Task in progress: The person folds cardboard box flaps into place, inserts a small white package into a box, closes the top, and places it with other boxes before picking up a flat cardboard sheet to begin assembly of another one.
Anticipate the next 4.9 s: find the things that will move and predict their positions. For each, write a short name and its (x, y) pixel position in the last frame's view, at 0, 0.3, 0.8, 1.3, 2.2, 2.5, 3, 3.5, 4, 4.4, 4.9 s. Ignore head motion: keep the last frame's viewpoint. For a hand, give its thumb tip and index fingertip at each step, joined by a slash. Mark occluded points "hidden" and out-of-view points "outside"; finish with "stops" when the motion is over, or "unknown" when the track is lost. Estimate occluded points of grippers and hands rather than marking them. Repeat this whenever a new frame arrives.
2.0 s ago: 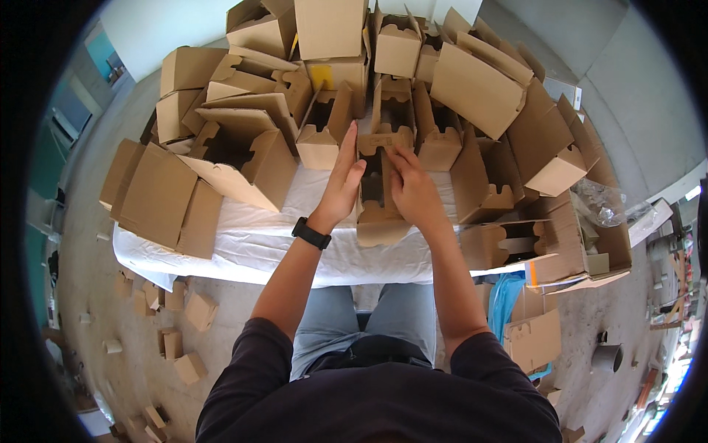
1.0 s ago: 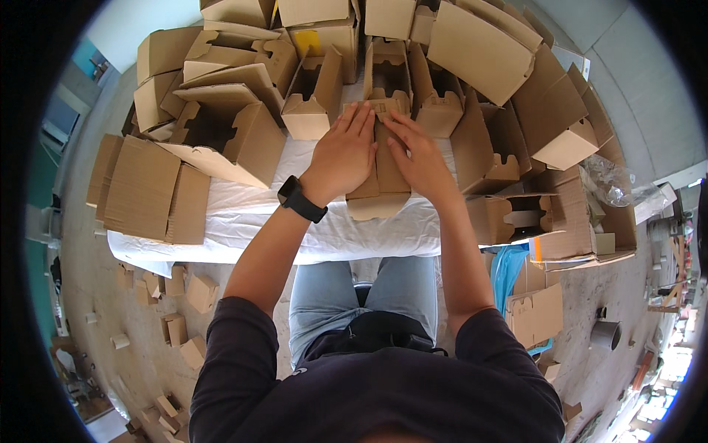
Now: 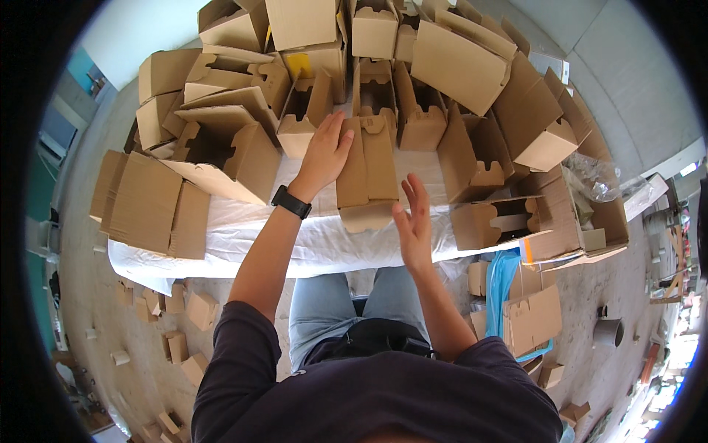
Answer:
narrow brown cardboard box: (367, 172) (366, 174) (353, 189) (355, 195) (353, 189) (353, 191) (353, 189) (353, 190) (341, 189) (353, 188) (351, 191)
left hand: (350, 133)/(345, 117) (342, 142)/(328, 122) (316, 182)/(302, 155) (322, 185)/(312, 159) (317, 181)/(306, 152) (317, 186)/(306, 153) (318, 181)/(309, 151) (306, 169)/(299, 148) (292, 158)/(313, 153) (288, 160)/(303, 148) (295, 167)/(309, 153)
right hand: (394, 206)/(413, 177) (381, 210)/(410, 185) (398, 178)/(397, 155) (399, 176)/(398, 162) (392, 193)/(404, 163) (386, 200)/(404, 162) (387, 198)/(403, 162) (408, 185)/(415, 159) (375, 184)/(377, 161) (428, 173)/(418, 152) (407, 179)/(403, 160)

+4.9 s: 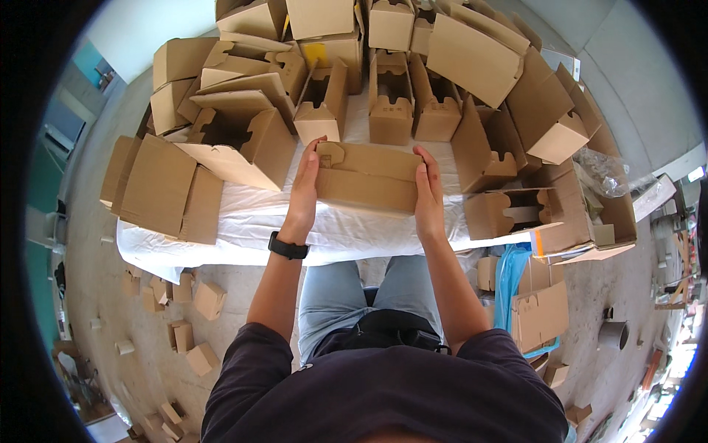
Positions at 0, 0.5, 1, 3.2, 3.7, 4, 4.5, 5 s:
narrow brown cardboard box: (367, 177) (371, 179) (369, 177) (360, 179) (345, 166) (346, 167) (356, 178) (333, 167)
left hand: (311, 152)/(325, 139) (323, 154)/(327, 138) (323, 150)/(328, 136) (299, 200)/(305, 178) (285, 200)/(283, 178) (290, 197)/(288, 177) (318, 197)/(311, 180) (275, 187)/(277, 162)
right hand: (423, 166)/(418, 148) (421, 166)/(414, 154) (422, 163)/(415, 151) (422, 198)/(414, 181) (417, 183)/(408, 159) (423, 183)/(407, 164) (412, 190)/(407, 179) (366, 229)/(383, 173)

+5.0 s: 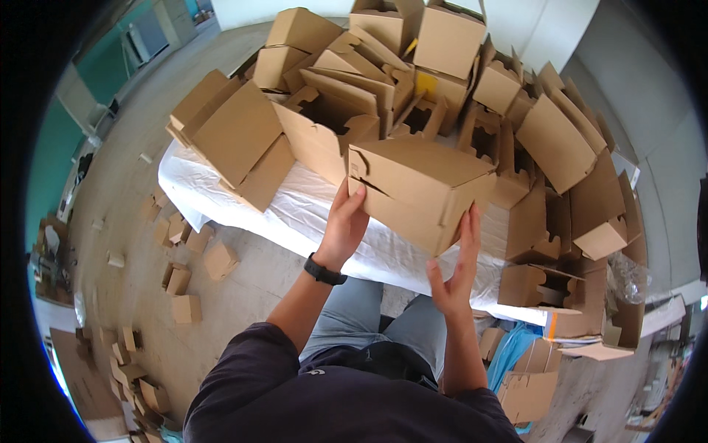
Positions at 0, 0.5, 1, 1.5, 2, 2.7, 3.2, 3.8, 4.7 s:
narrow brown cardboard box: (418, 192) (399, 166) (414, 168) (408, 173) (423, 166) (406, 169) (423, 186) (429, 202) (417, 220)
left hand: (358, 187)/(364, 165) (314, 146)/(360, 135) (327, 148)/(362, 135) (334, 155)/(362, 140) (347, 157)/(367, 140) (339, 161)/(358, 144) (369, 185)/(372, 169) (376, 203)/(371, 187) (375, 218)/(373, 184)
right hand: (427, 257)/(461, 214) (368, 278)/(370, 246) (396, 270)/(405, 239) (396, 277)/(407, 245) (424, 261)/(454, 222) (405, 268)/(426, 228) (431, 251)/(469, 216) (465, 238)/(478, 219) (444, 237)/(468, 216)

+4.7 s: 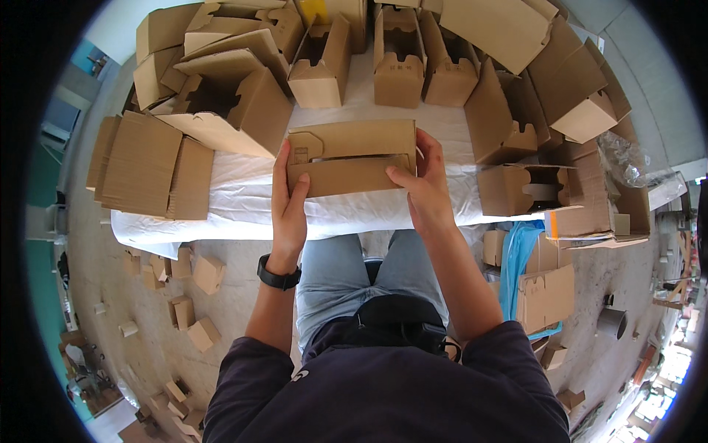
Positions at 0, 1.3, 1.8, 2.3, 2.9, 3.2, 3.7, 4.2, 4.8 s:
narrow brown cardboard box: (352, 158) (348, 149) (247, 127) (190, 157) (153, 180) (153, 146) (337, 85) (366, 129) (365, 130)
left hand: (303, 177)/(286, 141) (314, 193)/(290, 161) (230, 182)/(236, 148) (198, 184)/(209, 148) (221, 204)/(234, 169) (207, 170)/(225, 132) (309, 137)/(283, 103) (306, 147)/(292, 124) (316, 139)/(309, 116)
right hand: (390, 166)/(413, 131) (424, 151)/(412, 139) (282, 269)/(256, 201) (239, 327)/(196, 294) (202, 319)/(150, 293) (180, 291)/(126, 266) (388, 148)/(421, 93) (423, 151)/(432, 122) (426, 134)/(421, 118)

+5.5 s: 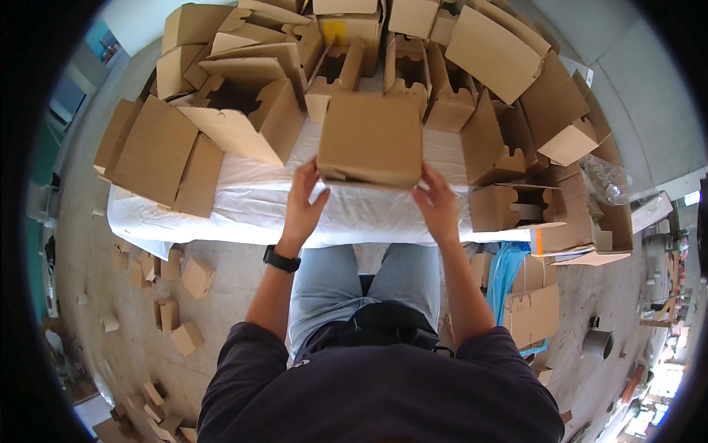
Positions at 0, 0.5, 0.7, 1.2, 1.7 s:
narrow brown cardboard box: (371, 140) (372, 147) (370, 148) (373, 183) (375, 183)
left hand: (327, 191)/(318, 161) (326, 161)/(329, 156) (326, 169)/(327, 156) (335, 219)/(324, 188) (333, 218)/(314, 163)
right hand: (410, 193)/(424, 163) (409, 168)/(411, 164) (402, 176)/(408, 167) (402, 225)/(416, 199) (449, 201)/(448, 182)

